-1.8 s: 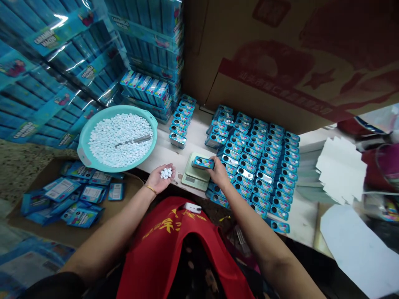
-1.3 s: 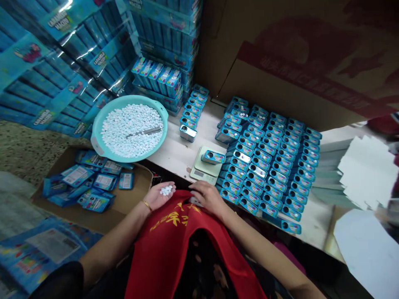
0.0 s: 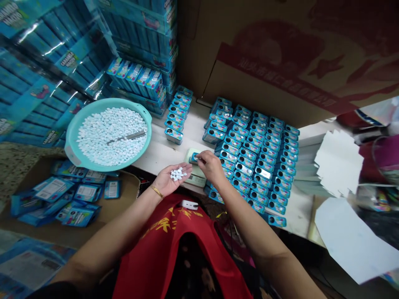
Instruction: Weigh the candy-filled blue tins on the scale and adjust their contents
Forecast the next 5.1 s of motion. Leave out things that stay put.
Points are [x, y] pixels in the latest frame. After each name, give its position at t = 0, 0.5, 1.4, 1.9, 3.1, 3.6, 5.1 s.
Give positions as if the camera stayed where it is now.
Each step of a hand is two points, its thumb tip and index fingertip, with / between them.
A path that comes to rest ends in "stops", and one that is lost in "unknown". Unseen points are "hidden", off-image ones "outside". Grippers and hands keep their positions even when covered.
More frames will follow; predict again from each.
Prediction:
blue candy tin: [198, 157] [198, 157] [192, 156] [172, 142] stops
blue candy tin: [216, 134] [216, 134] [216, 134] [210, 133] [199, 163] stops
handful of white candies: [177, 174] [161, 186] [150, 190] [148, 186] [162, 200] [164, 199] [179, 173]
left hand: [179, 167]/[186, 164] [163, 180]/[168, 174] [151, 183]/[157, 177] [150, 179]/[155, 173] [165, 191]/[167, 190] [171, 191]/[171, 191] [183, 164]/[187, 163]
right hand: [200, 160]/[195, 157] [222, 160]/[218, 157] [194, 161]/[194, 152] [201, 137]/[203, 132] [171, 199]/[167, 196] [168, 202]/[167, 201] [190, 168]/[186, 167]

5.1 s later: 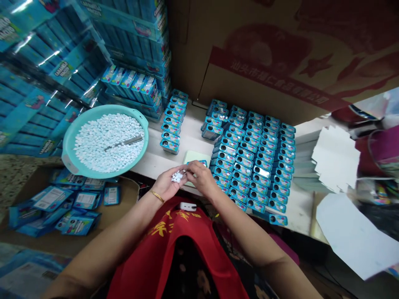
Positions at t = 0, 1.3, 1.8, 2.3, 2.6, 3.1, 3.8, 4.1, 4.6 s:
blue candy tin: [200, 164] [200, 164] [200, 164] [200, 164] [200, 164] [200, 164] [200, 164] [196, 166] [168, 162]
handful of white candies: [177, 177] [158, 188] [162, 189] [163, 205] [163, 204] [165, 203] [161, 198] [148, 196] [151, 190]
left hand: [181, 168]/[185, 166] [160, 182]/[163, 179] [164, 182]/[168, 179] [167, 196]/[170, 196] [168, 196]/[171, 195] [172, 194]/[175, 194] [165, 186]/[166, 191] [152, 183]/[152, 188] [157, 178]/[159, 177]
right hand: [188, 172]/[184, 171] [181, 184]/[178, 183] [189, 178]/[184, 174] [172, 205]/[172, 204] [172, 205]/[170, 203] [171, 205]/[165, 204] [190, 183]/[188, 171] [201, 170]/[201, 155] [171, 169]/[171, 160]

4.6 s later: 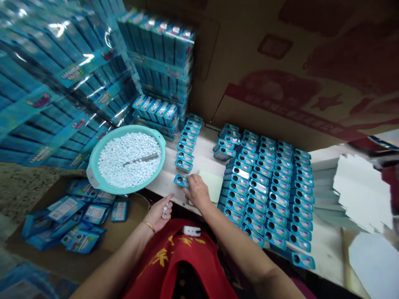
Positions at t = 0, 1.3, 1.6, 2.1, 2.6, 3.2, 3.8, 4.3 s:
blue candy tin: [183, 166] [178, 160] stops
blue candy tin: [183, 181] [178, 169] [174, 167] stops
blue candy tin: [225, 151] [225, 151] [225, 151] [224, 147] [207, 190] stops
blue candy tin: [185, 157] [177, 152] stops
handful of white candies: [165, 210] hidden hidden [173, 206] [176, 210] [171, 229] [176, 223] [179, 220]
left hand: [171, 198]/[173, 196] [178, 168]/[178, 171] [174, 166]/[173, 170] [177, 197]/[180, 198] [177, 198]/[183, 197] [177, 214]/[185, 211] [180, 210]/[187, 208] [183, 207]/[191, 205]
right hand: [185, 188]/[187, 179] [188, 156]/[193, 148] [192, 157]/[192, 151] [223, 153]/[221, 151] [208, 193]/[204, 192] [180, 231]/[176, 229] [192, 212]/[187, 211] [198, 206]/[192, 199]

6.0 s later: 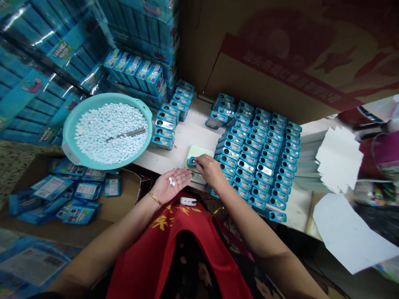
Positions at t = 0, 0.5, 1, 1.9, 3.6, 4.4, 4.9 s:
handful of white candies: [172, 181] [162, 194] [162, 188] [168, 187] hidden hidden hidden
left hand: [178, 170]/[186, 169] [164, 180]/[166, 183] [164, 186]/[165, 179] [168, 183]/[171, 179] [173, 184]/[184, 184] [128, 150]/[126, 146] [124, 142]/[121, 141]
right hand: [196, 163]/[193, 161] [222, 164]/[217, 161] [221, 165]/[217, 162] [198, 163]/[196, 158] [178, 199]/[174, 197] [198, 164]/[193, 162] [216, 179]/[211, 173]

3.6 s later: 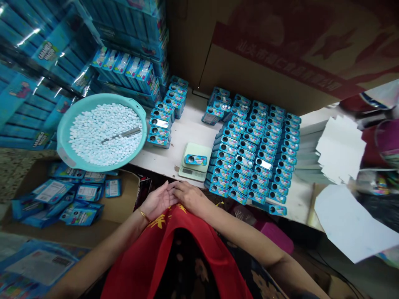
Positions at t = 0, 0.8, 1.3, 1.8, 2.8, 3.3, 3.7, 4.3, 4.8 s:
handful of white candies: hidden hidden [112, 144] [98, 154] [173, 174] [164, 192] [163, 193] [168, 183] [168, 191]
left hand: [170, 183]/[181, 182] [122, 152]/[120, 147] [119, 144]/[115, 142] [98, 146]/[100, 150] [172, 166]/[177, 165] [167, 182]/[174, 179] [167, 185]/[174, 180] [167, 175]/[174, 173] [171, 182]/[175, 181]
right hand: [175, 198]/[171, 196] [193, 162]/[189, 160] [212, 175]/[206, 170] [191, 191]/[186, 189] [190, 164]/[185, 161] [172, 195]/[169, 193] [169, 198]/[167, 197] [194, 162]/[190, 158] [179, 192]/[174, 189]

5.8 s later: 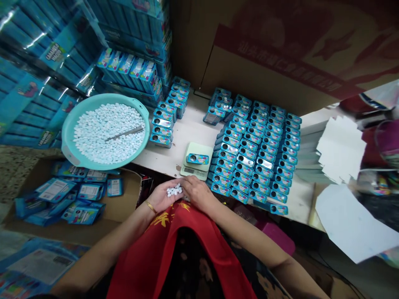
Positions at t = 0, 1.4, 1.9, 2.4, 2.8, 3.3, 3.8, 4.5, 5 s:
blue candy tin: [198, 159] [197, 158] [159, 148] stops
blue candy tin: [217, 112] [217, 112] [217, 112] [215, 110] [200, 143] [201, 152] stops
handful of white candies: [174, 191] [172, 194] [154, 187] [157, 188] [164, 178] [163, 184] [163, 189] [173, 180] [170, 188]
left hand: [177, 185]/[185, 177] [176, 190]/[183, 183] [157, 182]/[162, 175] [160, 182]/[165, 175] [166, 171]/[172, 167] [166, 174]/[174, 169] [169, 180]/[175, 177] [178, 172]/[184, 170] [175, 175]/[184, 173]
right hand: [182, 189]/[180, 185] [198, 163]/[196, 156] [163, 155]/[161, 147] [213, 115]/[212, 115] [206, 145]/[202, 144] [170, 186]/[165, 178] [171, 189]/[167, 188] [198, 152]/[193, 149] [175, 191]/[171, 183]

